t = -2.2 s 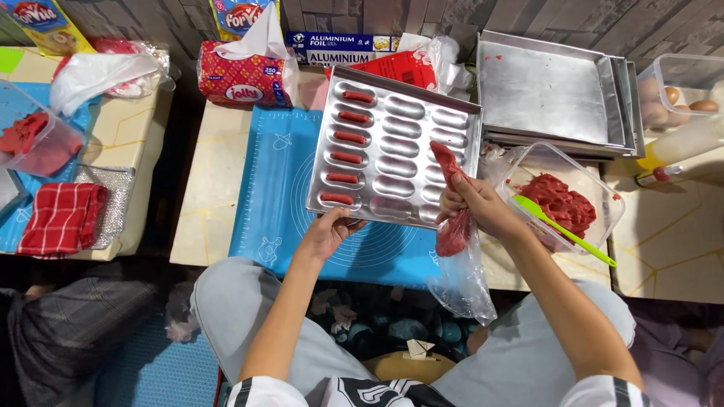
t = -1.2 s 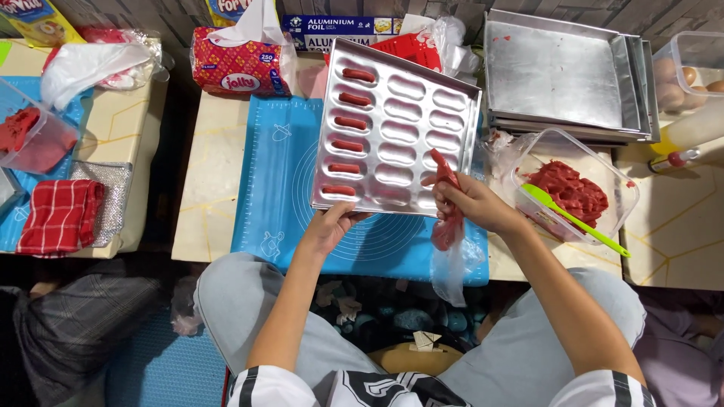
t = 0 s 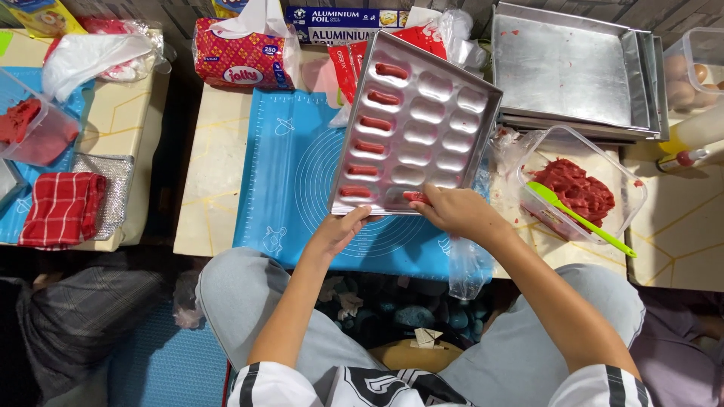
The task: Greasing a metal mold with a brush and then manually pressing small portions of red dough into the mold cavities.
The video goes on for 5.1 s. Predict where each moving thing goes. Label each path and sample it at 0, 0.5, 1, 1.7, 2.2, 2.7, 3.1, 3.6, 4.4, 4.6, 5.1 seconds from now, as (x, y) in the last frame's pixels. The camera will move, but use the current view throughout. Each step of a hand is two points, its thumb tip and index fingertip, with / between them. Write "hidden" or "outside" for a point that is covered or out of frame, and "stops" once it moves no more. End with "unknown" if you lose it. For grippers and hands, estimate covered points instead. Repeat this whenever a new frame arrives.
right hand: (414, 206)/(431, 201) (408, 204)/(422, 203) (418, 200)/(419, 193) (403, 201)/(419, 201) (404, 203)/(418, 200) (405, 203)/(420, 199) (409, 203)/(423, 199) (413, 201)/(422, 195) (417, 198)/(423, 195) (418, 198)/(425, 194) (420, 196)/(431, 200)

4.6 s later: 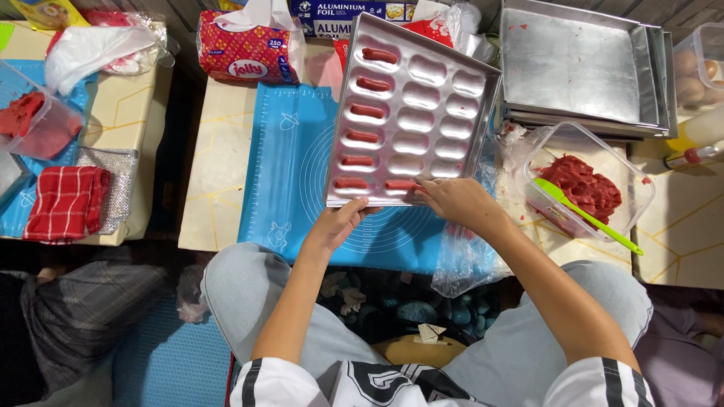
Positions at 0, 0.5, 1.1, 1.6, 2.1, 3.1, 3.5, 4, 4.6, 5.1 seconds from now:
metal mold tray with oval cavities: (413, 115) (415, 116) (387, 113) (394, 113) stops
clear piping bag of red dough: (458, 230) (458, 229) (467, 220) (469, 216) (469, 213) (468, 217) stops
left hand: (368, 203)/(367, 184) (373, 204)/(370, 184) (353, 188)/(351, 174) stops
right hand: (421, 192)/(428, 189) (422, 191)/(434, 195) (462, 182)/(471, 164) (486, 186)/(484, 177) (490, 165)/(481, 171) (491, 165)/(484, 166) (486, 166)/(484, 167) (484, 172)/(490, 177) (490, 174)/(487, 193) (487, 169)/(483, 182)

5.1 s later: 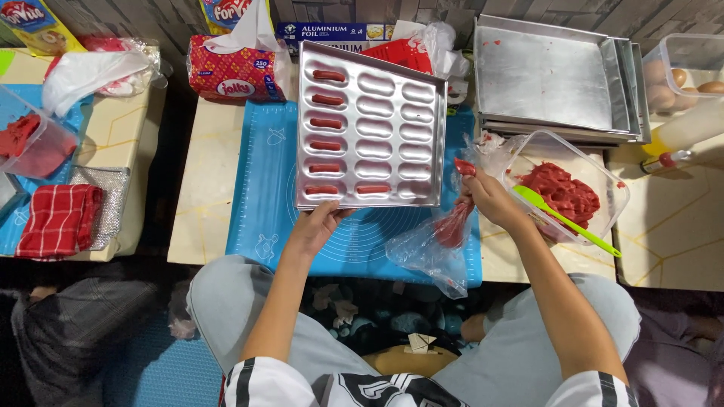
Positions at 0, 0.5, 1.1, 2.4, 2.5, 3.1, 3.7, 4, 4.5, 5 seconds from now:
metal mold tray with oval cavities: (372, 129) (388, 136) (399, 138) (403, 142) (405, 142) (405, 143) (403, 142) stops
clear piping bag of red dough: (450, 227) (445, 232) (444, 235) (435, 239) stops
left hand: (337, 202)/(332, 187) (351, 208)/(347, 194) (360, 214)/(358, 198) (360, 224)/(361, 207) stops
right hand: (464, 179)/(461, 192) (462, 170)/(452, 180) (445, 182)/(440, 192) (403, 199)/(407, 193) (401, 200)/(405, 196) (397, 196)/(407, 196) (394, 196)/(399, 187) (396, 195)/(402, 187) stops

